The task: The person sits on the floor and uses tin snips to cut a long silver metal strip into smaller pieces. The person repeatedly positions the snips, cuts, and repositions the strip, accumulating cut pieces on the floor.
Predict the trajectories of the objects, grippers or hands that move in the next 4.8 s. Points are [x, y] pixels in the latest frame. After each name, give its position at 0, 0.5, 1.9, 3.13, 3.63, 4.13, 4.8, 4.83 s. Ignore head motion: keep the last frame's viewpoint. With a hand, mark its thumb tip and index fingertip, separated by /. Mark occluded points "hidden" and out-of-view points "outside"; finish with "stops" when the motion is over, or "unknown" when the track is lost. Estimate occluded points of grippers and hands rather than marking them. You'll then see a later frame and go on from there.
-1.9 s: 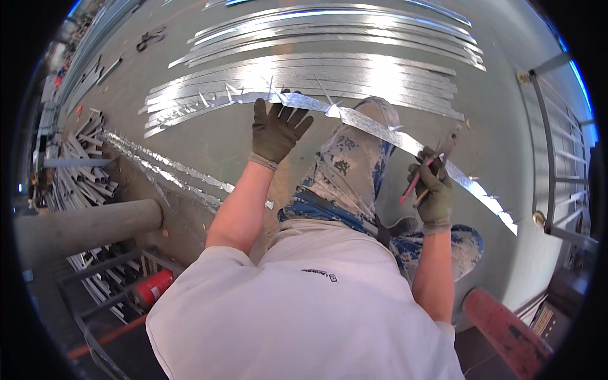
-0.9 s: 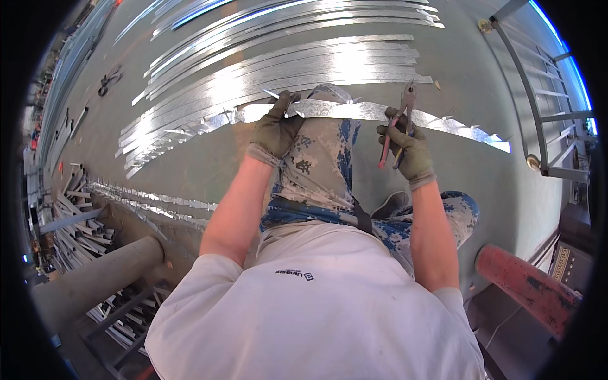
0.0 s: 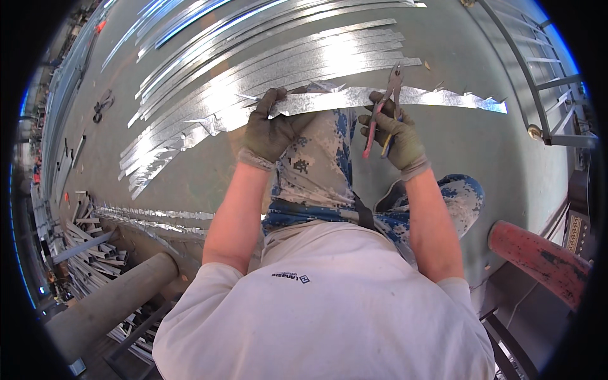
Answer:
tin snips with red and yellow handles: [388, 106] [347, 157] [345, 148] [353, 150] [359, 165] [363, 146] stops
left hand: [271, 93]/[282, 96] [269, 98]/[280, 96] [270, 105]/[284, 99] [267, 104]/[280, 97] [269, 107]/[284, 98] [268, 99]/[283, 97] [266, 104]/[279, 98] [266, 104]/[279, 98]
right hand: [378, 113]/[373, 97] [341, 171]/[339, 163] [338, 163]/[339, 158] [363, 167]/[329, 154] [358, 174]/[346, 165] [359, 166]/[357, 159] [356, 160]/[354, 157] [356, 160]/[354, 157]

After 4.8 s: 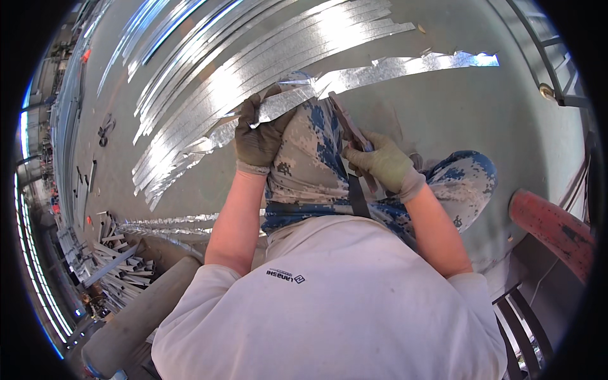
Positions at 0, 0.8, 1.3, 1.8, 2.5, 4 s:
long jagged silver metal strip: [291, 99] [290, 102] [287, 100] [283, 112] [239, 143] [257, 105]
tin snips with red and yellow handles: [351, 133] [347, 141] [371, 148] [451, 84] [420, 102] [437, 94]
left hand: [242, 110]/[253, 102] [242, 108]/[255, 101] [244, 108]/[256, 98] [247, 110]/[260, 107] [219, 139]/[223, 135] [230, 101]/[249, 93]
right hand: [346, 153]/[345, 147] [355, 160]/[327, 149] [368, 157]/[356, 142] [454, 81]/[442, 64] [411, 99]/[408, 77] [418, 111]/[409, 75]

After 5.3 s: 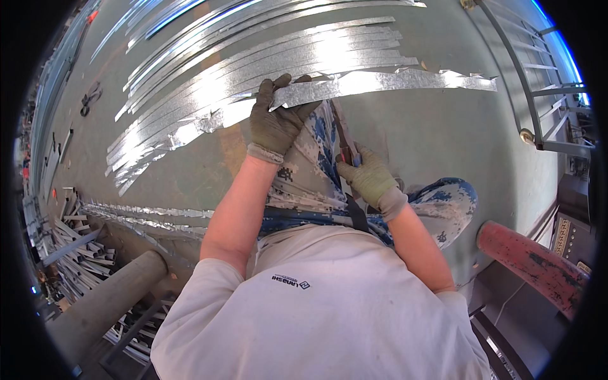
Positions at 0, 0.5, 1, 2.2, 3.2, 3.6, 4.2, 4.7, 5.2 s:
tin snips with red and yellow handles: [345, 141] [343, 140] [341, 139] [339, 140] [347, 146] [350, 145] [359, 142] [363, 138] [361, 136]
left hand: [263, 82]/[287, 80] [262, 84]/[286, 80] [260, 83]/[284, 80] [257, 87]/[280, 81] [254, 92]/[275, 85] [259, 86]/[283, 81] stops
right hand: [339, 165]/[341, 151] [338, 162]/[339, 151] [333, 160]/[340, 147] [333, 163]/[342, 147] [353, 170]/[321, 162] [355, 172]/[319, 157] [351, 168]/[349, 154] [357, 161]/[357, 150] [355, 159]/[353, 149]

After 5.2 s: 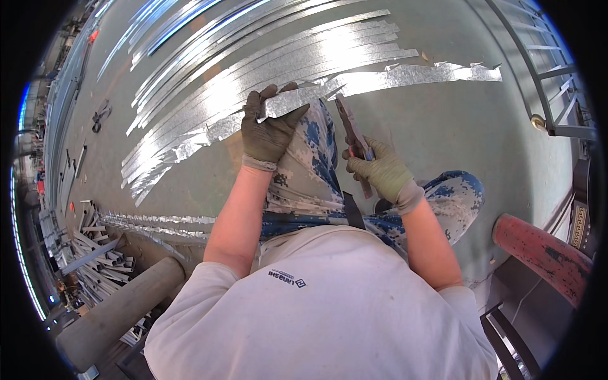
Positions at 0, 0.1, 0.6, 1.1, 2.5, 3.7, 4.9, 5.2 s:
long jagged silver metal strip: [287, 102] [287, 101] [288, 106] [288, 106] [286, 105] [240, 128] [256, 109] [252, 107]
tin snips with red and yellow handles: [354, 137] [354, 137] [356, 147] [363, 138] [351, 151] [457, 113] [384, 120] [334, 158]
left hand: [247, 98]/[269, 88] [246, 98]/[269, 88] [249, 101]/[265, 99] [248, 101]/[271, 95] [249, 101]/[267, 96] [243, 114]/[262, 113] [264, 86]/[296, 78] [254, 86]/[291, 72]
right hand: [349, 161]/[348, 150] [349, 161]/[348, 150] [353, 165]/[349, 156] [364, 158]/[366, 144] [350, 168]/[332, 154] [452, 114]/[450, 93] [374, 133]/[369, 109] [326, 174]/[326, 159]

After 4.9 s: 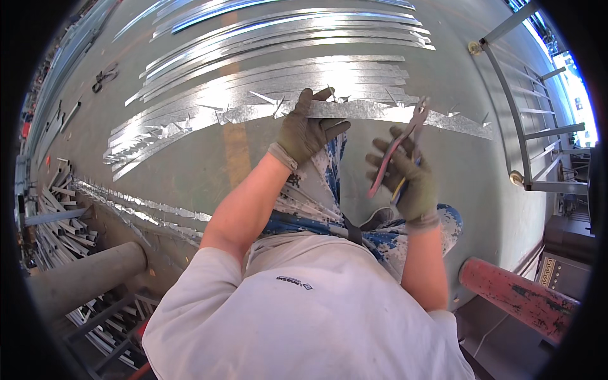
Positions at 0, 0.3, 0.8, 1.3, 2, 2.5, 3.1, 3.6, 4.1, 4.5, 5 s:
tin snips with red and yellow handles: [403, 144] [351, 169] [340, 158] [339, 157] [338, 157] [337, 155] [335, 156] [334, 160] [334, 163] [333, 162] [339, 161]
left hand: [305, 91]/[331, 93] [295, 88]/[330, 87] [309, 93]/[334, 90] [306, 93]/[334, 90] [312, 95]/[334, 89] [300, 91]/[333, 90] [291, 106]/[330, 92] [286, 98]/[322, 92] [287, 101]/[323, 94] [304, 103]/[325, 97] [301, 105]/[318, 94]
right hand: [395, 152]/[390, 133] [343, 180]/[341, 169] [330, 173]/[334, 165] [326, 174]/[330, 168] [324, 174]/[332, 168] [324, 174]/[332, 167] [322, 178]/[331, 167] [320, 182]/[322, 175] [324, 180]/[318, 176] [318, 175]/[315, 171] [339, 178]/[319, 169]

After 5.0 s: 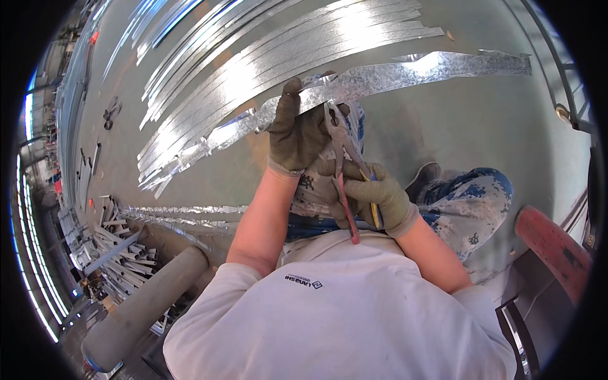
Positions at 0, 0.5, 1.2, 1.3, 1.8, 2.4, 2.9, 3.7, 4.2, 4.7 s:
long jagged silver metal strip: [281, 106] [278, 103] [286, 101] [283, 102] [284, 101] [284, 106] [284, 105] [296, 101] stops
tin snips with red and yellow handles: [346, 160] [351, 160] [371, 149] [371, 146] [373, 143] [373, 148] [366, 159] [404, 150] [421, 141] [419, 134]
left hand: [282, 100]/[296, 81] [285, 95]/[304, 74] [295, 87]/[313, 70] [294, 89]/[312, 72] [299, 88]/[315, 71] [300, 94]/[311, 78] [296, 96]/[306, 74] [313, 83]/[328, 65] [309, 87]/[323, 68] [310, 89]/[323, 69]
right hand: [347, 186]/[325, 173] [361, 178]/[323, 163] [364, 173]/[363, 160] [365, 170]/[366, 156] [366, 170]/[368, 158] [367, 170]/[365, 163] [366, 184]/[346, 162] [393, 178]/[389, 153] [411, 163]/[409, 153] [412, 159]/[412, 143]

